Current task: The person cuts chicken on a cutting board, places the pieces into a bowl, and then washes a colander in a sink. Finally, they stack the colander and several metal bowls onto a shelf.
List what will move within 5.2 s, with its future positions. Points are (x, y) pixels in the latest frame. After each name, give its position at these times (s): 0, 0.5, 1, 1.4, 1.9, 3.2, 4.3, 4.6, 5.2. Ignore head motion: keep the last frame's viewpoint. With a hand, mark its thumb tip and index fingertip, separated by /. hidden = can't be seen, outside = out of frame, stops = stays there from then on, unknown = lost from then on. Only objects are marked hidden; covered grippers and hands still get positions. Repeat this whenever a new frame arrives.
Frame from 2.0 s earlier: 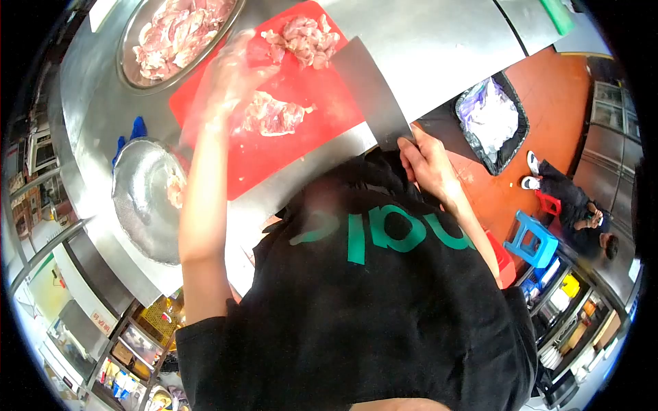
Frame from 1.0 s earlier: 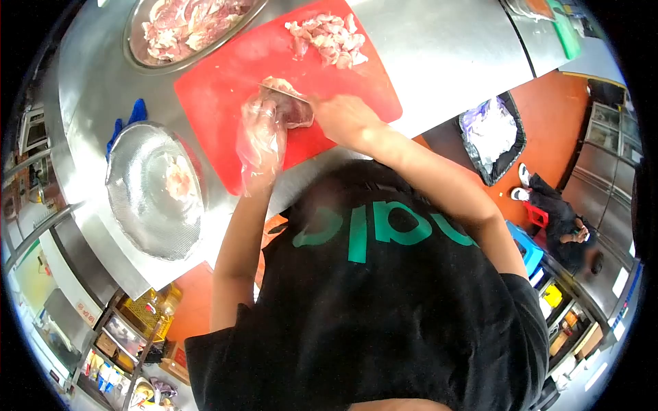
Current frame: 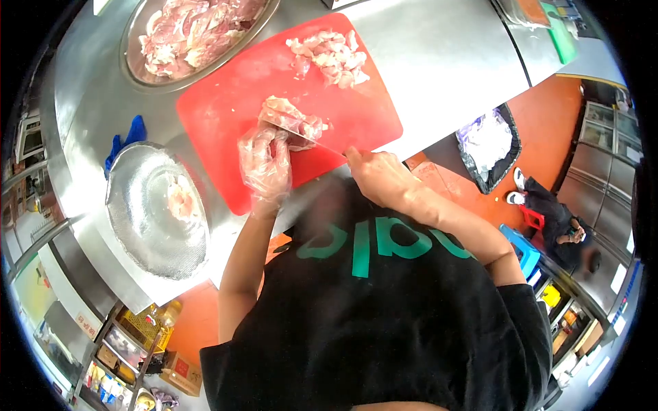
steel cleaver with wooden handle: (306, 139) (271, 119) (364, 121) (388, 122) (392, 143) (345, 152) (369, 144) (375, 141) (289, 115)
small raw chicken piece: (292, 123) (286, 119) (287, 129) (281, 137) hidden hidden hidden hidden hidden
raw chicken thigh with fatty skin: (182, 199) (182, 199) (182, 199) (182, 199) (182, 199) (140, 199) (294, 140) (290, 132) (294, 138)
left hand: (282, 138)/(277, 128) (287, 136)/(285, 119) (277, 123)/(275, 110) (287, 122)/(293, 122) (89, 121)/(88, 120) (116, 206)/(128, 185) (282, 102)/(266, 97) (263, 83)/(260, 89) (285, 133)/(279, 125)
right hand: (359, 166)/(358, 158) (317, 139)/(313, 131) (389, 172)/(387, 166) (402, 176)/(402, 181) (410, 189)/(409, 202) (379, 193)/(384, 201) (397, 189)/(401, 201) (400, 186)/(401, 196) (351, 132)/(345, 121)

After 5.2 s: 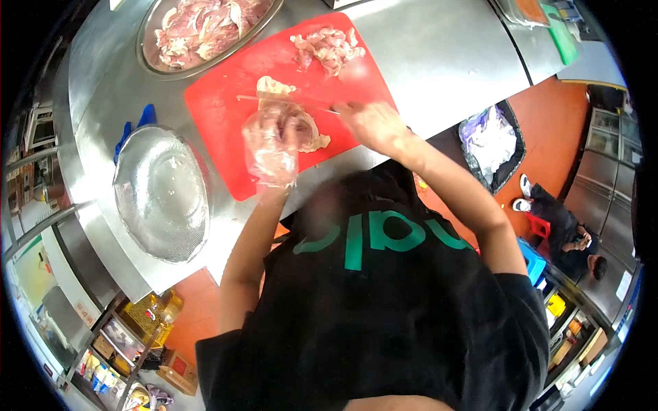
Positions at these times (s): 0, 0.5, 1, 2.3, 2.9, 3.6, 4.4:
steel cleaver with wooden handle: (290, 102) (266, 92) (262, 102) (415, 162) (365, 125) (376, 85) (299, 103)
raw chicken thigh with fatty skin: (292, 119) (281, 106) (281, 104) (301, 118) (292, 126) (278, 120) (279, 110)
left hand: (285, 117)/(279, 109) (284, 101)/(270, 88) (289, 101)/(272, 88) (510, 123)/(512, 92) (282, 113)/(268, 94) (268, 144)/(258, 142) (284, 120)/(278, 104)
right hand: (348, 119)/(343, 109) (326, 86)/(319, 81) (323, 94)/(309, 87) (424, 177)/(424, 172) (404, 152)/(407, 149) (411, 126)/(412, 129) (351, 115)/(346, 107)

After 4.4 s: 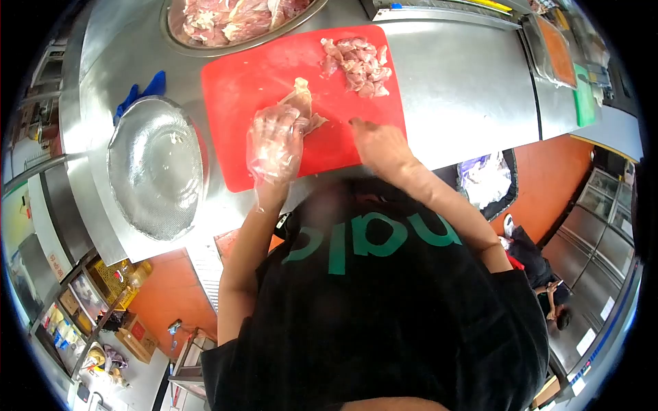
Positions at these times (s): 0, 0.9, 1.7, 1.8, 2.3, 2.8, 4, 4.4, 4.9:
steel cleaver with wooden handle: (316, 111) (355, 143) (339, 120) (331, 111) (304, 107) (311, 94) (433, 201) (390, 168) (418, 149)
raw chicken thigh with fatty skin: (295, 115) (297, 118) (293, 126) (293, 126) (295, 116) (294, 119) (298, 128) (298, 128) (321, 120)
left hand: (297, 127)/(296, 110) (310, 107)/(308, 107) (282, 61)/(276, 60) (268, 64)/(271, 67) (306, 118)/(299, 82) (302, 119)/(294, 97) (491, 166)/(495, 145) (275, 133)/(261, 132) (317, 125)/(315, 101)
right hand: (363, 136)/(361, 127) (399, 182)/(398, 173) (389, 165)/(383, 148) (383, 154)/(376, 139) (360, 139)/(356, 128) (339, 118)/(340, 110) (429, 212)/(431, 208) (415, 203)/(421, 200) (430, 195)/(432, 190)

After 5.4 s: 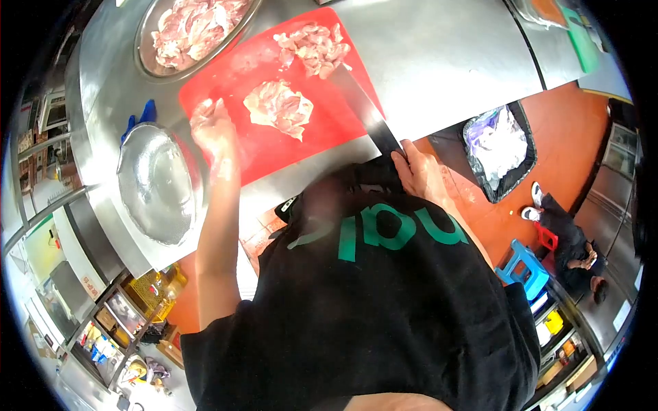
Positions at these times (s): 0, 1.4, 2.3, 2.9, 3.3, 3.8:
steel cleaver with wooden handle: (365, 111) (302, 101) (332, 117) (349, 125) (349, 123) (382, 165)
left hand: (221, 102)/(216, 101) (287, 103)/(278, 86) (286, 98)/(278, 85) (298, 61)/(293, 59) (302, 66)/(300, 52) (305, 86)/(303, 78)
right hand: (396, 154)/(401, 147) (352, 133)/(353, 127) (383, 146)/(383, 140) (389, 161)/(392, 156) (388, 161)/(392, 158) (397, 201)/(405, 200)

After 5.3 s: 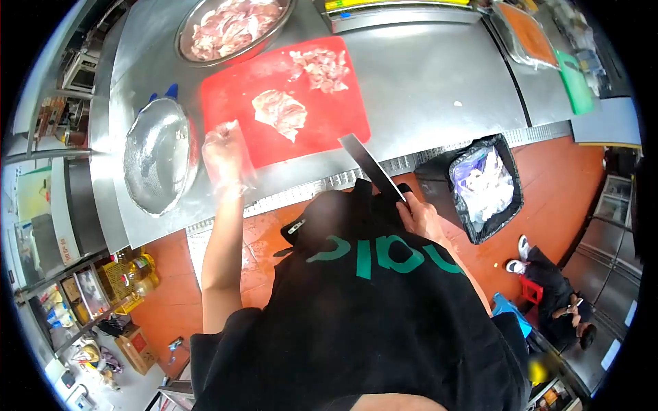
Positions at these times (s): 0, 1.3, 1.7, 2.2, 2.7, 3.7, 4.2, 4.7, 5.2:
steel cleaver with wooden handle: (372, 169) (312, 81) (331, 75) (351, 68) (331, 67) (346, 117) (343, 121) (329, 109) (304, 112)
raw chicken thigh with fatty skin: (280, 113) (280, 113) (280, 113) (280, 113) (280, 113) (277, 119) (264, 101) (262, 111) (266, 109)
left hand: (234, 122)/(239, 125) (338, 96)/(346, 105) (341, 74)/(346, 83) (367, 74)/(374, 90) (345, 121)/(344, 102) (275, 106)/(269, 108) (254, 96)/(264, 85) (244, 145)/(244, 145) (258, 125)/(255, 120)
right hand: (402, 208)/(406, 202) (347, 140)/(344, 115) (459, 120)/(455, 110) (508, 172)/(512, 171) (361, 156)/(368, 121) (338, 178)/(352, 153) (336, 182)/(350, 158) (315, 183)/(320, 170) (315, 157)/(312, 154)

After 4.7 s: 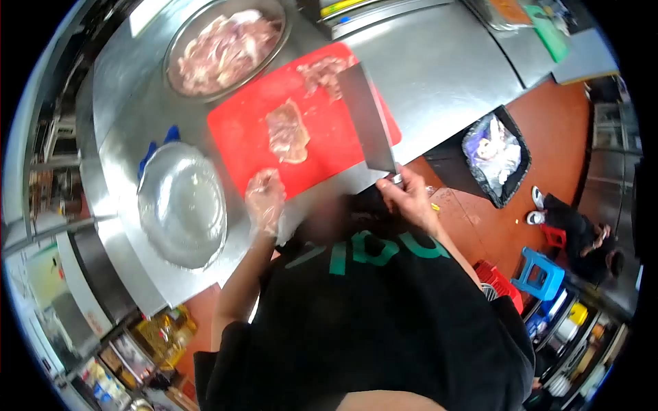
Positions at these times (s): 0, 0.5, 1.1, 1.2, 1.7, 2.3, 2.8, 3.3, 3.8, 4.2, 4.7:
steel cleaver with wooden handle: (367, 118) (341, 126) (320, 153) (320, 153) (319, 154) (342, 154) (344, 157) (342, 149) (336, 152) (316, 146) (313, 148)
left hand: (279, 172)/(278, 172) (285, 148)/(280, 143) (278, 152)/(280, 151) (276, 150)/(277, 149) (275, 145)/(277, 147) (271, 153)/(281, 129) (290, 153)/(281, 152) (282, 142)/(285, 139) (282, 150)/(280, 147) (284, 156)/(278, 157) (277, 161)/(272, 156)
right hand: (374, 194)/(372, 180) (365, 169)/(360, 167) (351, 181)/(347, 183) (350, 181)/(345, 182) (349, 178)/(347, 180) (368, 190)/(374, 203) (364, 191)/(353, 186) (367, 187)/(367, 192) (365, 186)/(357, 182) (355, 173)/(348, 166) (354, 165)/(344, 154)

